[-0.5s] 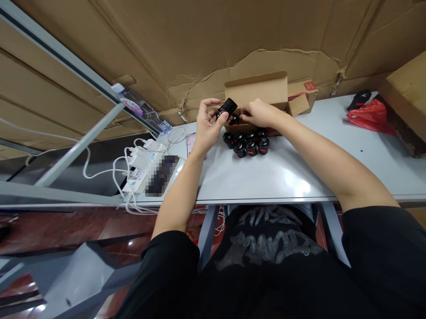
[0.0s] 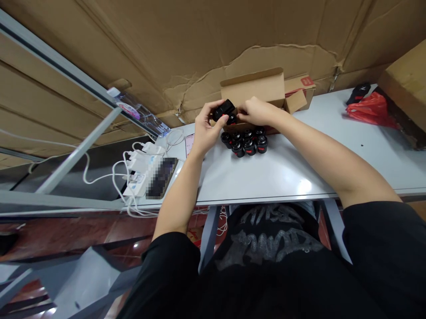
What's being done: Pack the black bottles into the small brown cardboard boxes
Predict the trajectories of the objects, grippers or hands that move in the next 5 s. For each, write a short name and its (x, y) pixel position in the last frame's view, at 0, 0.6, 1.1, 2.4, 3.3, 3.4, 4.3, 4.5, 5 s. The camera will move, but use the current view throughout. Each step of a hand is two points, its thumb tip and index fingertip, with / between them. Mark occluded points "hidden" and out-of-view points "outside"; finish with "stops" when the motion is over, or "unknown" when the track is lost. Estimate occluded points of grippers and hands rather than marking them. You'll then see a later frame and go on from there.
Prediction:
black bottle with red label: (223, 110) (218, 107) (227, 115) (225, 122) stops
black bottle with red label: (227, 139) (227, 139) (227, 139) (227, 139) (222, 143) (221, 142) (213, 112) (214, 112) (216, 110)
left hand: (226, 118)/(224, 102) (223, 113)/(221, 89) (233, 118)/(227, 115) (235, 123)/(228, 128) (222, 147)/(223, 138) (221, 146)/(220, 138) (211, 111)/(214, 104) unknown

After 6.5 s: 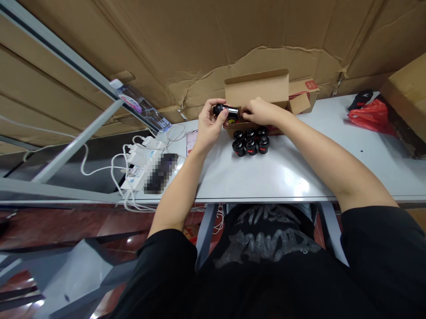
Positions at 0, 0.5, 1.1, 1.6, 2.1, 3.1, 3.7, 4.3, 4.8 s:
black bottle with red label: (226, 112) (220, 109) (222, 108) (220, 112) (224, 111) (240, 103) (241, 106) (245, 108) (244, 117)
left hand: (225, 114)/(224, 104) (220, 108)/(221, 103) (222, 111)/(221, 99) (221, 109)/(219, 107) (223, 112)/(220, 100) (219, 105)/(222, 111) (227, 115)/(225, 117) stops
right hand: (244, 115)/(242, 119) (244, 114)/(242, 119) (245, 115)/(242, 120) (243, 112)/(241, 114) (228, 110)/(224, 99) (238, 118)/(232, 99) (234, 120)/(228, 105) (239, 121)/(236, 106) (243, 124)/(242, 120)

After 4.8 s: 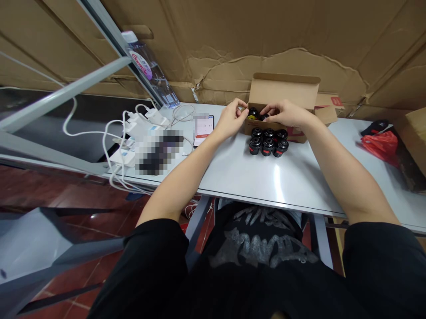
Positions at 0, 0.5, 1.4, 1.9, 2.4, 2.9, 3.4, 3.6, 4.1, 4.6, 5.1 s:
black bottle with red label: (254, 146) (254, 146) (254, 145) (244, 155) (257, 124) (269, 104) (267, 106) (268, 108) (268, 108) (266, 108) (269, 101)
left hand: (248, 111)/(245, 110) (249, 112)/(249, 111) (249, 104)/(246, 105) (246, 103)/(244, 106) (246, 94)/(245, 103) (257, 102)/(253, 112) (265, 115)/(258, 113) (266, 118)/(257, 114) (260, 116)/(257, 113) (259, 117)/(258, 105) (263, 106)/(262, 95)
right hand: (261, 123)/(260, 118) (260, 117)/(257, 118) (253, 140)/(251, 133) (244, 156)/(239, 156) (255, 133)/(247, 124) (261, 112)/(267, 99) (259, 114)/(266, 100) (258, 112)/(267, 101) (260, 116)/(269, 101) (259, 108)/(272, 98) (266, 106)/(276, 97)

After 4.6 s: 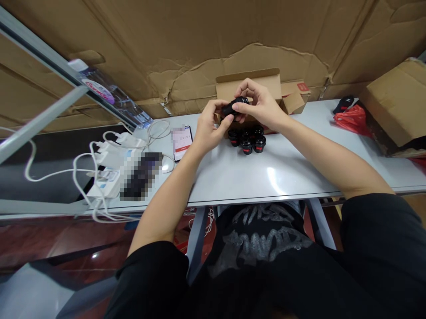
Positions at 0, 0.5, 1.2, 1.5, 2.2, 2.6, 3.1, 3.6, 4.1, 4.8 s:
black bottle with red label: (234, 137) (234, 137) (234, 137) (234, 137) (234, 137) (234, 137) (233, 136) (224, 134) (239, 96) (246, 88)
left hand: (230, 118)/(228, 105) (231, 107)/(229, 95) (233, 110)/(238, 103) (232, 115)/(240, 110) (231, 114)/(240, 116) (230, 115)/(240, 115) (229, 141)/(232, 127) (224, 138)/(227, 130) (245, 92)/(238, 92) (254, 89)/(249, 82)
right hand: (226, 109)/(239, 96) (232, 106)/(241, 95) (246, 98)/(249, 98) (248, 102)/(248, 104) (246, 106)/(246, 109) (246, 107)/(246, 111) (247, 108)/(247, 111) (246, 105)/(246, 108) (243, 110)/(243, 100) (246, 100)/(256, 91)

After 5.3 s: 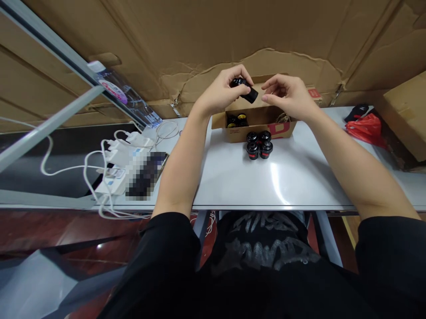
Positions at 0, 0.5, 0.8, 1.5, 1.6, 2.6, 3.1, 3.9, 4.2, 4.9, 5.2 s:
black bottle with red label: (244, 90) (240, 88) (228, 91) (255, 108) (256, 107) (252, 113) (253, 115) (253, 118) stops
black bottle with red label: (253, 151) (253, 151) (253, 151) (253, 151) (253, 151) (253, 151) (253, 151) (253, 151) (253, 151) (253, 151) (243, 155)
left hand: (250, 92)/(249, 89) (247, 94)/(244, 86) (231, 102)/(230, 87) (257, 117)/(261, 95) (258, 117)/(262, 95) (252, 121)/(257, 110) (251, 124)/(256, 112) (250, 123)/(257, 117) (251, 123)/(256, 118) (251, 152)/(251, 143) (247, 162)/(250, 157)
right hand: (255, 101)/(262, 94) (256, 110)/(263, 104) (255, 113)/(263, 108) (262, 119)/(263, 110) (262, 124)/(262, 111) (261, 123)/(259, 114) (262, 122)/(260, 117) (262, 121)/(260, 118) (262, 122)/(260, 119) (260, 120)/(257, 115) (258, 118)/(255, 114)

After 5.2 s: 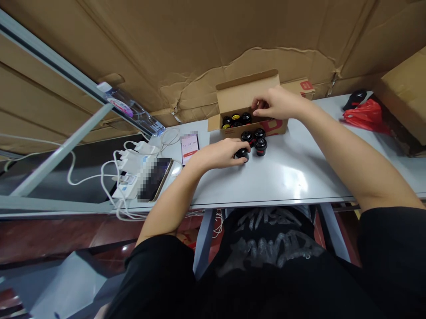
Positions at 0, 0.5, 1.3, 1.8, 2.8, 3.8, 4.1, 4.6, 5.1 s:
black bottle with red label: (241, 154) (233, 131) (237, 128) (239, 127) (242, 127) (242, 129) (242, 128) (244, 117) (256, 113)
left hand: (244, 160)/(248, 155) (238, 131)/(237, 130) (236, 128)/(234, 124) (238, 132)/(236, 124) (242, 134)/(239, 124) (244, 136)/(240, 126) (243, 136)/(240, 125) (229, 123)/(232, 116) (221, 114)/(214, 118)
right hand: (252, 116)/(250, 113) (242, 119)/(242, 116) (242, 139)/(235, 125) (244, 138)/(239, 122) (244, 137)/(243, 123) (245, 138)/(244, 124) (245, 137)/(243, 124) (246, 128)/(245, 113) (248, 121)/(250, 112)

